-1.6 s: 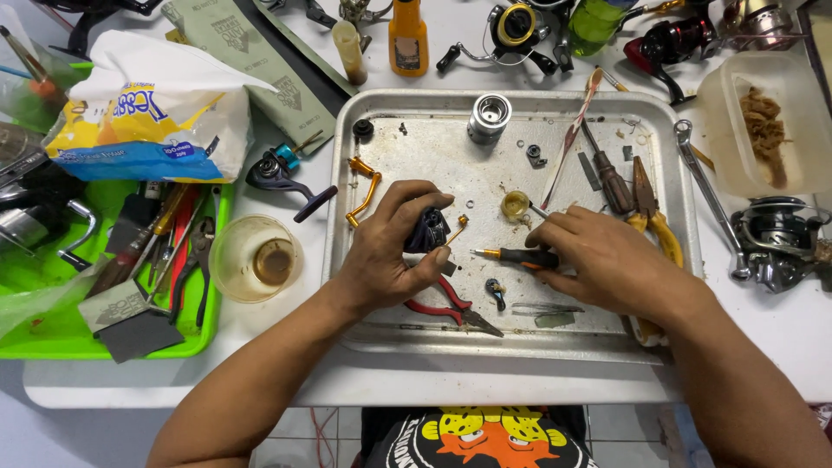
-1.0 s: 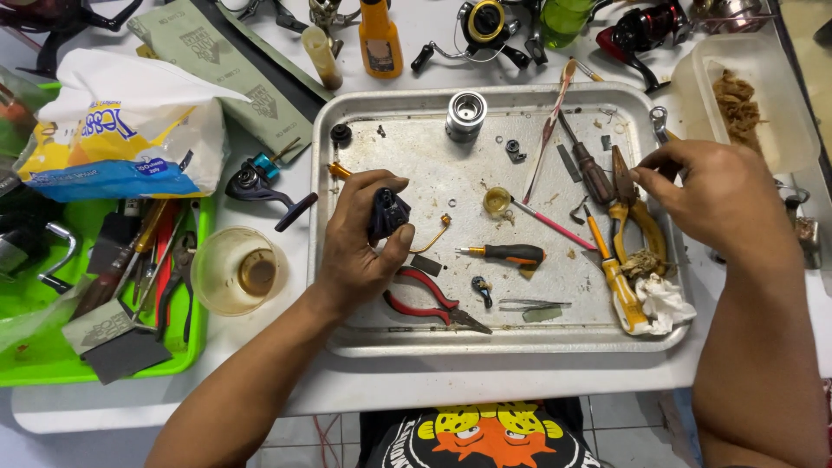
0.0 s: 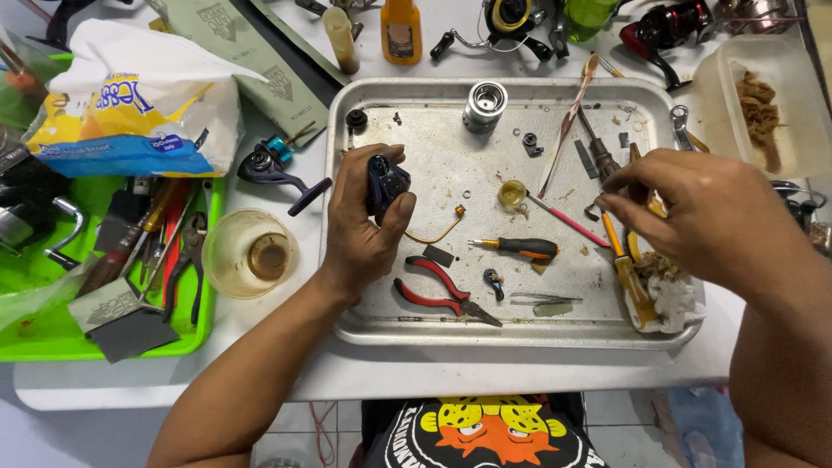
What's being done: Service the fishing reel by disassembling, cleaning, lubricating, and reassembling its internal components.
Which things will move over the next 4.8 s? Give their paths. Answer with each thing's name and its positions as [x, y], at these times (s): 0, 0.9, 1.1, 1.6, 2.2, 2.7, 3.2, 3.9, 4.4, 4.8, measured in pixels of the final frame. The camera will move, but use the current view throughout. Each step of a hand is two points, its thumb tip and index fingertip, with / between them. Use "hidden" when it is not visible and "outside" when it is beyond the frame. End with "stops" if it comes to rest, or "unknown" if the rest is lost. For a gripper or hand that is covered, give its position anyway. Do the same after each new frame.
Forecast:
dark blue reel rotor: [386, 183] [382, 184] [386, 185] [401, 196] [412, 199] [414, 201] [415, 206] [417, 207] [419, 207] [425, 214]
yellow screwdriver: [628, 276] [620, 257] [622, 261] [673, 220] [538, 229] [534, 233] [530, 235] [523, 238] [529, 232] [536, 228]
left hand: [407, 195]/[398, 153] [405, 191]/[391, 148] [408, 193]/[397, 148] [418, 210]/[416, 164] [430, 216]/[427, 174] [431, 219]/[432, 172] [429, 221]/[433, 172] [427, 221]/[432, 172] [432, 218]/[430, 170] [440, 224]/[441, 177]
right hand: [603, 212]/[617, 186] [608, 290]/[651, 286] [611, 290]/[657, 284] [663, 254]/[692, 228] [547, 249]/[565, 220] [544, 249]/[557, 225] [545, 249]/[553, 227] [534, 254]/[539, 236] [542, 251]/[548, 218] [547, 232]/[553, 224]

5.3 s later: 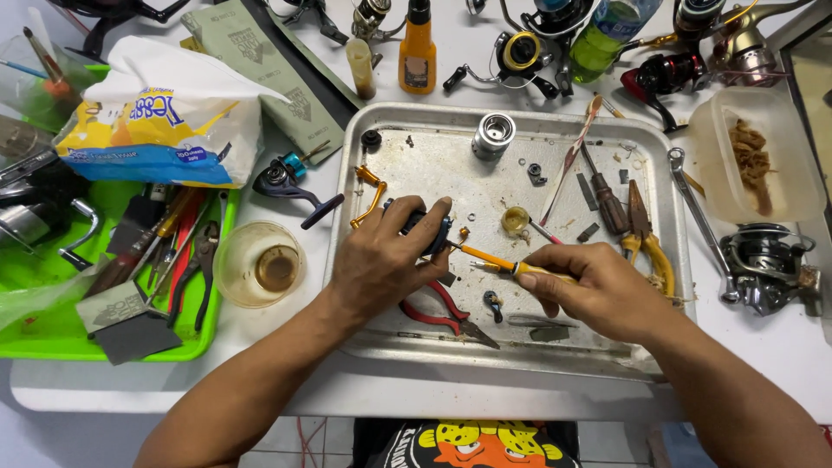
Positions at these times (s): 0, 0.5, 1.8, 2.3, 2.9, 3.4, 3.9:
yellow screwdriver: [529, 272] [524, 273] [513, 264] [512, 267] [521, 282] [515, 286] [538, 295]
left hand: [446, 240]/[448, 205] [449, 245]/[451, 208] [450, 243]/[450, 209] [450, 245]/[454, 212] [452, 246]/[455, 213] [451, 251]/[463, 220] [442, 243]/[446, 202]
right hand: [525, 285]/[518, 284] [521, 272]/[519, 283] [518, 274]/[510, 265] [511, 284]/[503, 262] [506, 273]/[494, 264] [502, 288]/[487, 277] [539, 309]/[534, 288]

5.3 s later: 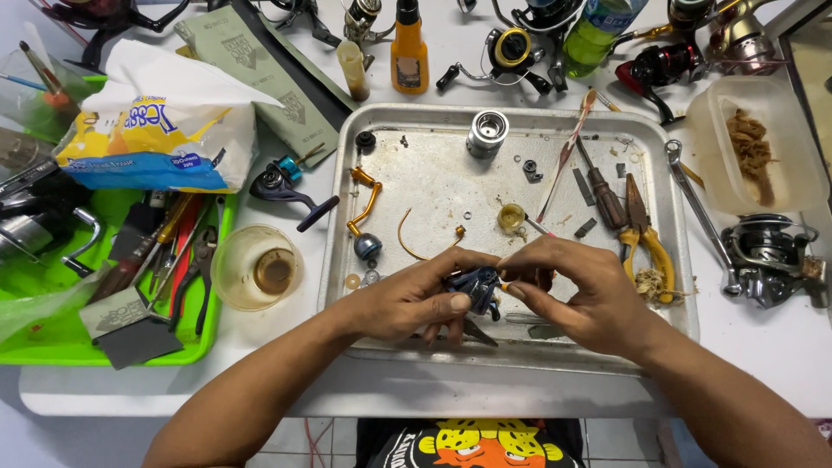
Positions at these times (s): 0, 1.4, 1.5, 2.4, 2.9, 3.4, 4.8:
dark blue reel rotor: [473, 286] [479, 307] [481, 306] [477, 293] [418, 210] [393, 199] [393, 198]
left hand: [463, 300]/[498, 267] [472, 309]/[510, 294] [472, 310]/[509, 294] [468, 301]/[503, 277] [424, 232]/[430, 188] [402, 220]/[402, 180] [407, 219]/[392, 171]
right hand: [510, 287]/[501, 266] [507, 299]/[503, 299] [510, 302]/[508, 304] [513, 295]/[507, 275] [608, 200]/[602, 190] [643, 153]/[639, 148] [586, 210]/[583, 200]

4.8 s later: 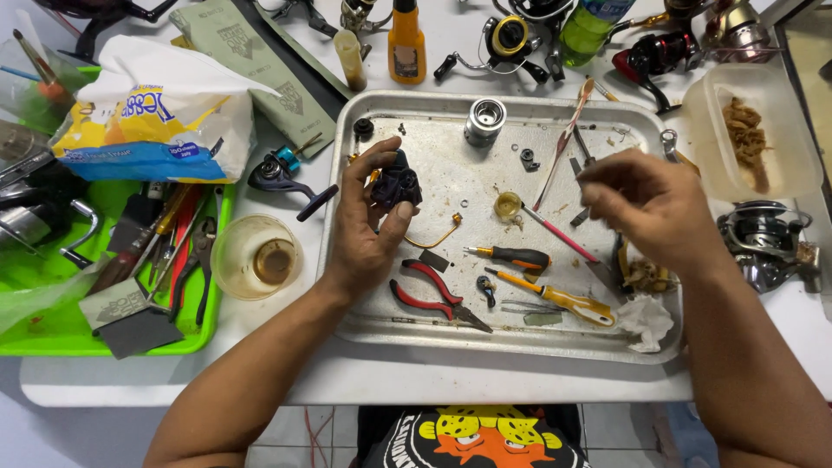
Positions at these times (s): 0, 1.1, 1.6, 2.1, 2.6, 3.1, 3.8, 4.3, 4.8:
dark blue reel rotor: [394, 186] [409, 200] [409, 197] [427, 219] [444, 217] [440, 220] [445, 223] [444, 220] [445, 216]
small dark bail arm: [486, 289] [492, 278] [513, 254] [528, 217] [528, 219] [525, 220] [523, 220] [527, 217] [532, 225]
left hand: [408, 206]/[392, 159] [384, 210]/[409, 170] [394, 208]/[412, 169] [454, 242]/[424, 197] [448, 234]/[444, 195] [437, 232]/[444, 199] [435, 242]/[449, 206] [442, 240]/[450, 204] [436, 234]/[442, 192]
right hand: [587, 198]/[583, 188] [509, 296]/[519, 293] [524, 271]/[523, 273] [532, 223]/[534, 213] [531, 225]/[531, 217] [529, 225]/[531, 215] [532, 230]/[530, 225] [534, 226]/[532, 222] [537, 237]/[524, 251]

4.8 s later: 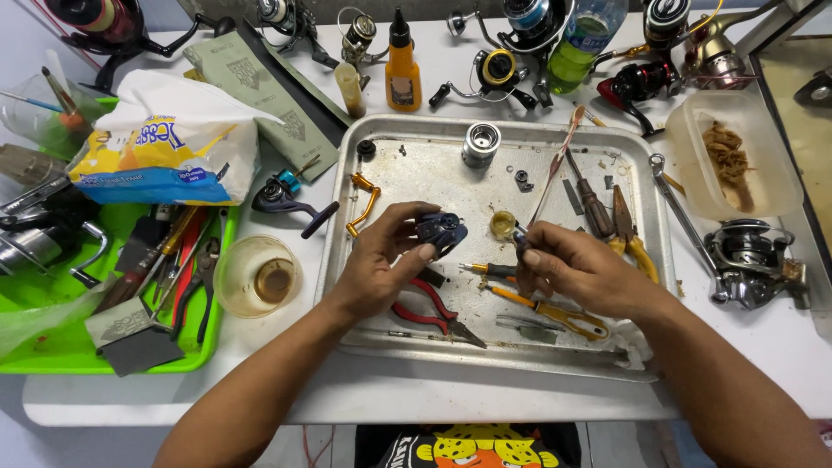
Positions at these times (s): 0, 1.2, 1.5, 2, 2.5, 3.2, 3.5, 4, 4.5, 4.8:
dark blue reel rotor: [439, 233] [472, 314] [467, 314] [478, 320] [467, 303] [468, 307] [439, 266] [438, 186] [447, 197] [452, 203]
small dark bail arm: [520, 241] [514, 313] [516, 308] [511, 322] [495, 298] [495, 303] [531, 247] [564, 200] [543, 219] [542, 210]
left hand: [431, 250]/[436, 210] [493, 303]/[503, 295] [491, 318]/[500, 281] [498, 325]/[504, 302] [489, 309]/[486, 289] [490, 314]/[489, 291] [442, 245]/[457, 235] [453, 202]/[436, 175] [455, 215]/[448, 181] [476, 213]/[470, 171]
right hand: [529, 252]/[517, 266] [520, 308]/[517, 341] [524, 303]/[535, 339] [521, 310]/[518, 347] [513, 312]/[507, 278] [496, 309]/[489, 293] [533, 255]/[529, 242] [566, 219]/[571, 202] [548, 228]/[547, 216] [545, 220]/[548, 210]

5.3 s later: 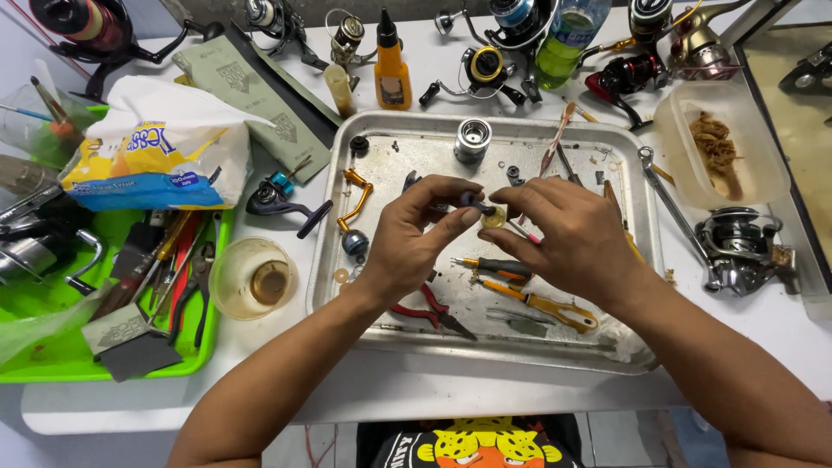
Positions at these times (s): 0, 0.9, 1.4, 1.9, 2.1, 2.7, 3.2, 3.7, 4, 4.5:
short black and orange screwdriver: [498, 265] [517, 250] [606, 226] [661, 335] [621, 268] [523, 245] [502, 260] [508, 258] [512, 257] [522, 249]
small dark bail arm: [476, 203] [435, 234] [432, 230] [446, 242] [475, 285] [454, 271] stops
crumpled white tissue: [624, 342] [624, 342] [624, 342] [617, 346] [556, 272] [447, 232] [451, 242] [457, 240] [459, 242] [452, 248]
left hand: [479, 216]/[478, 188] [441, 244]/[440, 223] [437, 239]/[437, 223] [447, 247]/[454, 231] [472, 290]/[483, 273] [456, 274]/[464, 255] [472, 279]/[462, 266] [467, 281]/[454, 272] [470, 288]/[464, 273] [469, 280]/[468, 270]
right hand: [487, 226]/[495, 202] [505, 266]/[513, 251] [591, 250]/[584, 229] [645, 349]/[640, 331] [584, 289]/[579, 276] [500, 255]/[489, 231] [488, 257]/[481, 249] [496, 253]/[484, 247] [495, 257]/[484, 254] [503, 258]/[493, 244]

